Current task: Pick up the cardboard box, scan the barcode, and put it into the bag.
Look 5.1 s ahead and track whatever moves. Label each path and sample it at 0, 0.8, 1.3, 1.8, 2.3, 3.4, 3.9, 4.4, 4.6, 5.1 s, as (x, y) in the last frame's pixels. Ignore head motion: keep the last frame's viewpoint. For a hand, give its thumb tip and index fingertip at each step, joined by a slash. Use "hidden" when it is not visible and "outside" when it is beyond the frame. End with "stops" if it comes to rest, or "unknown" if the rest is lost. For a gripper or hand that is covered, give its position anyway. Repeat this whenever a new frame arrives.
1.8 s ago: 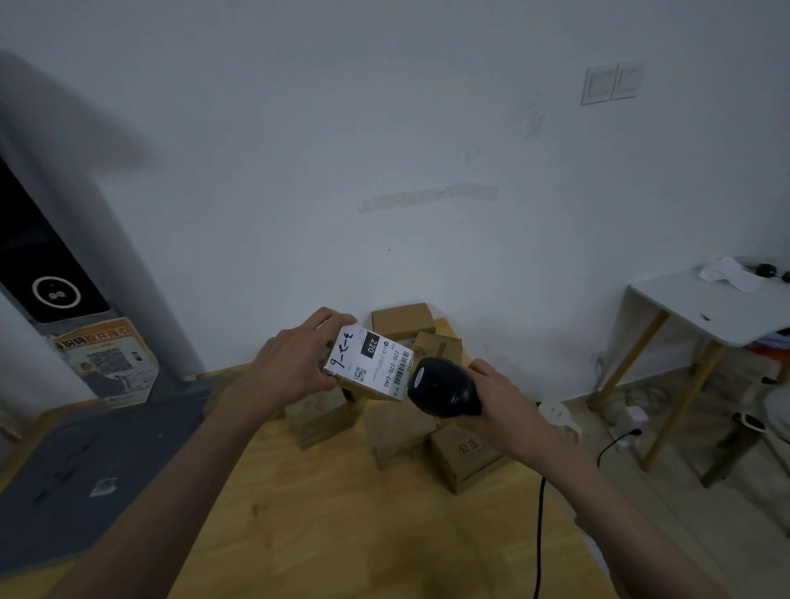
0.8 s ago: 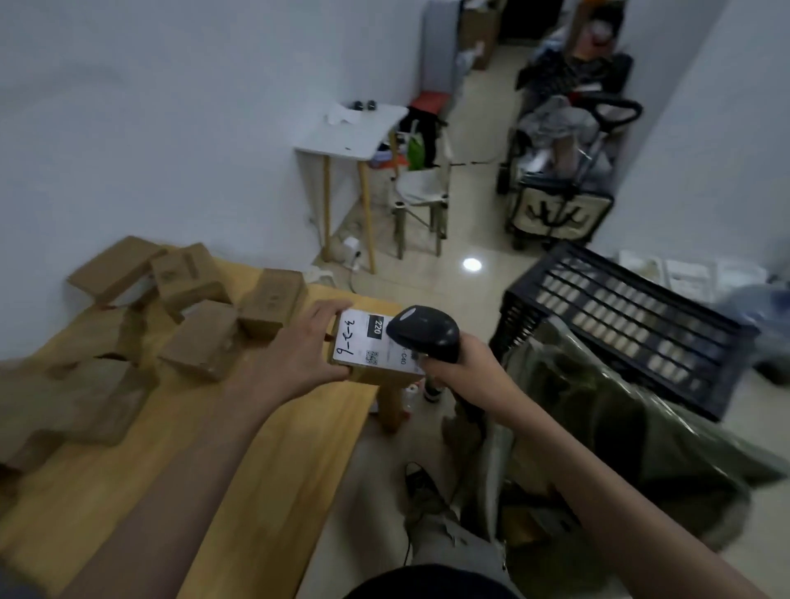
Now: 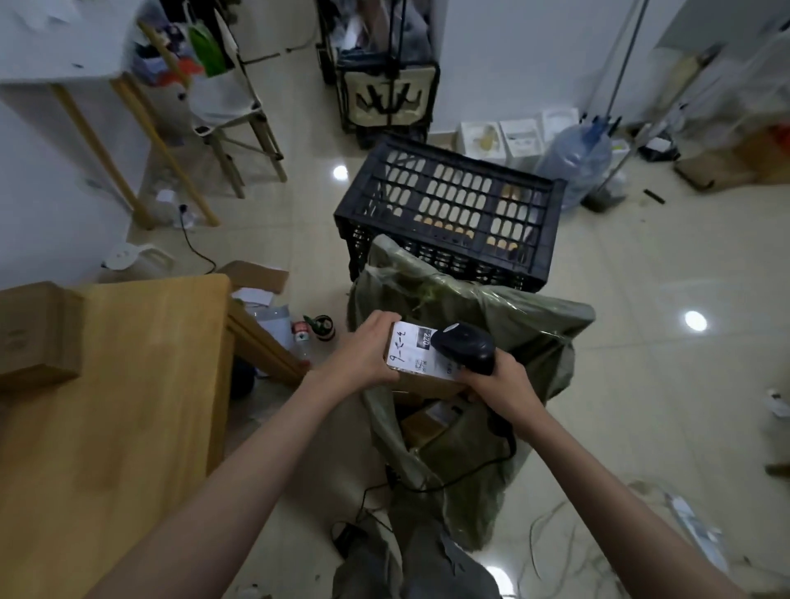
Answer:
black barcode scanner: (469, 352) (383, 309) (202, 352) (10, 393) outside (48, 343) (2, 522) (24, 526) (29, 521) outside
printed cardboard box with white label: (35, 333) (35, 333) (35, 333) (35, 333) (35, 333) (38, 368) (8, 557) (24, 589) (21, 595) outside
left hand: (408, 375)/(402, 319) (327, 352)/(324, 307) (137, 445)/(115, 399) outside outside (27, 384)/outside (18, 581)/outside (39, 598)/outside (49, 590)/outside outside
right hand: (458, 374)/(463, 362) (379, 328)/(380, 319) (201, 373)/(213, 373) (6, 426)/(14, 416) outside (28, 366)/(33, 360) outside (11, 572)/(25, 563) (18, 561)/(32, 555) outside

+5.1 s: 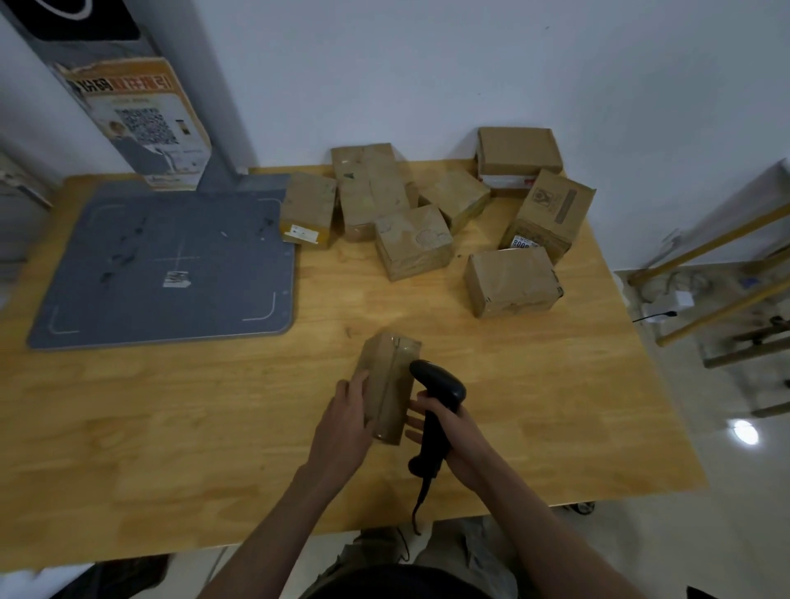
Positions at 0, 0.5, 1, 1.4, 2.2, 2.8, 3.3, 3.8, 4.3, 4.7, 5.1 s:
black barcode scanner: (439, 396) (433, 395) (420, 416) (419, 412) (421, 421) (583, 546) outside outside outside outside (601, 494)
printed cardboard box with white label: (386, 385) (381, 381) (381, 386) (382, 389) (381, 388) (532, 495) outside outside hidden hidden hidden
left hand: (379, 418)/(368, 369) (378, 419)/(346, 364) (372, 424)/(345, 367) (372, 427)/(345, 367) (367, 424)/(347, 367) (516, 539)/(510, 459) outside outside outside outside/(527, 544) (447, 450)/(457, 399)
right hand: (415, 401)/(412, 400) (410, 401)/(405, 395) (416, 442)/(411, 416) (415, 437)/(411, 406) (417, 447)/(414, 419) (554, 552)/(567, 531) outside outside outside outside (571, 501)/(570, 486)

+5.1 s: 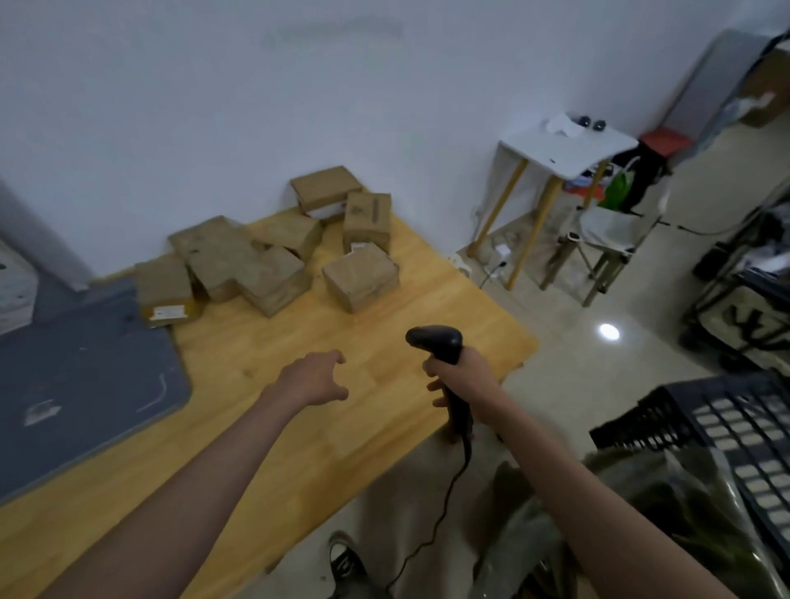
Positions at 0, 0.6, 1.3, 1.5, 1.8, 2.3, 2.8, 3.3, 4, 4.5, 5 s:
black barcode scanner: (444, 353) (395, 285) (402, 243) (399, 251) (389, 269) (361, 364) (342, 340) (341, 340) (341, 339) (327, 360) (327, 366)
plain cardboard box with white label: (360, 277) (360, 277) (363, 277) (360, 279) (348, 293) (309, 395) (311, 406) (294, 385) (306, 389) (295, 389) (293, 391)
left hand: (349, 391)/(344, 358) (318, 341)/(309, 320) (354, 289)/(340, 289) (362, 278)/(347, 284) (349, 290)/(337, 294) (296, 405)/(276, 404) (273, 388)/(252, 394) (264, 395)/(234, 377) (289, 401)/(267, 367) (268, 394)/(257, 360) (264, 395)/(256, 362)
right hand: (429, 367)/(429, 362) (380, 296)/(381, 295) (392, 251)/(395, 253) (388, 257)/(391, 260) (377, 276)/(379, 279) (347, 379)/(347, 376) (325, 354)/(328, 355) (325, 353)/(324, 349) (333, 357)/(332, 352) (346, 369)/(330, 355) (344, 372)/(325, 355)

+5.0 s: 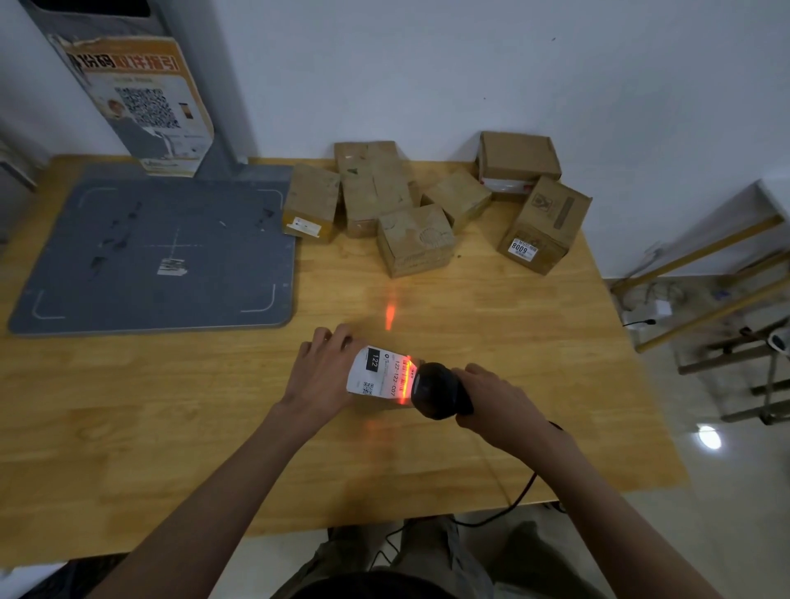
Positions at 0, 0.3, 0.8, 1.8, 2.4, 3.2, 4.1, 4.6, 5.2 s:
black barcode scanner: (441, 392) (439, 392) (448, 401) outside outside outside (524, 437) (432, 266) (482, 213)
plain cardboard box with white label: (384, 375) (383, 375) (387, 383) outside outside hidden hidden hidden hidden
left hand: (361, 382)/(368, 339) (358, 382)/(367, 340) (370, 396)/(374, 351) outside/(605, 575) outside outside (394, 416)/(404, 374) (342, 325)/(343, 293) (399, 256)/(383, 232)
right hand: (457, 411)/(443, 377) (456, 412)/(442, 377) (461, 431)/(452, 403) outside outside outside (498, 455)/(504, 450) (415, 290)/(422, 285) (461, 223)/(466, 224)

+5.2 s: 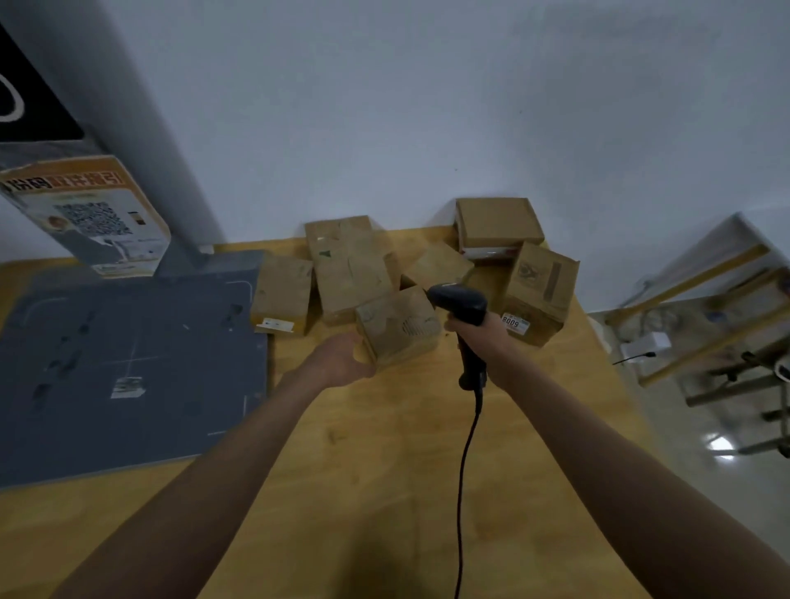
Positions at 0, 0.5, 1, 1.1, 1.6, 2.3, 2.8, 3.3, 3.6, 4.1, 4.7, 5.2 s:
black barcode scanner: (467, 314) (444, 321) (429, 398) (421, 428) (395, 566) (402, 514) (416, 566) (425, 578) outside (424, 590) outside outside
taped cardboard box with handwritten label: (399, 326) (391, 328) (370, 397) (362, 419) (339, 509) (340, 516) (352, 521) (351, 528) (355, 548) (360, 545) (366, 538) (366, 537)
left hand: (379, 367)/(360, 334) (393, 349)/(373, 336) (353, 437)/(339, 408) (339, 469)/(326, 434) (290, 598)/(279, 545) (296, 548)/(284, 507) outside/(282, 508) outside/(290, 593) outside outside/(296, 541) outside/(309, 539) outside/(310, 533)
right hand: (445, 327)/(451, 325) (426, 332)/(426, 325) (408, 415)/(407, 407) (399, 446)/(397, 436) (365, 585)/(364, 564) (372, 531)/(375, 523) (389, 585)/(395, 566) (395, 595)/(399, 587) outside outside outside outside

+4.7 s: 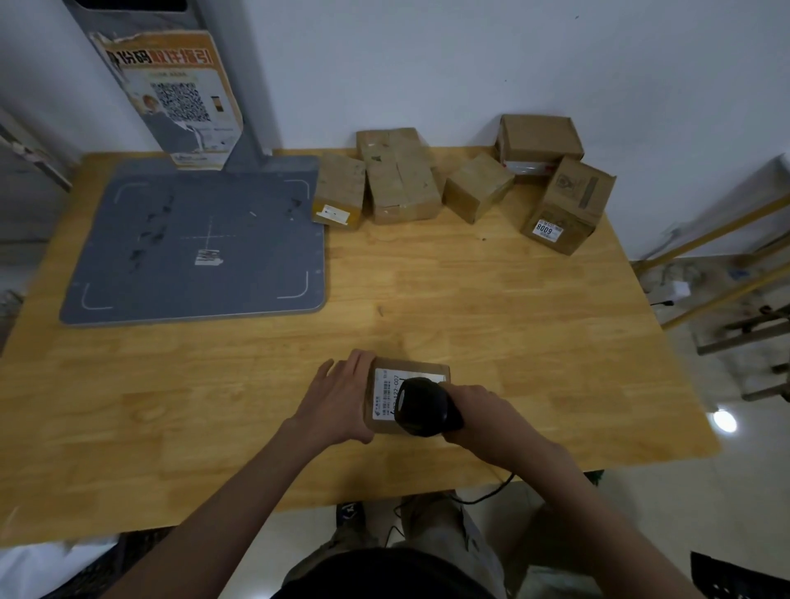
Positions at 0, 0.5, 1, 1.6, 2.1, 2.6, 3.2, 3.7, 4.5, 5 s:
black barcode scanner: (427, 408) (424, 408) (442, 372) (462, 376) (543, 476) outside outside outside outside (728, 578)
taped cardboard box with handwritten label: (406, 395) (406, 393) (400, 388) (412, 385) (482, 441) outside outside outside hidden hidden
left hand: (375, 439)/(374, 357) (375, 433)/(375, 354) (363, 427)/(365, 351) (394, 389)/(385, 361) (463, 438)/(471, 382) outside/(590, 556) outside outside outside (595, 499)/(608, 454)
right hand: (445, 428)/(431, 400) (444, 423)/(428, 395) (442, 395)/(440, 385) (447, 394)/(444, 384) (513, 482)/(520, 467) outside outside outside outside (702, 589)/(696, 573)

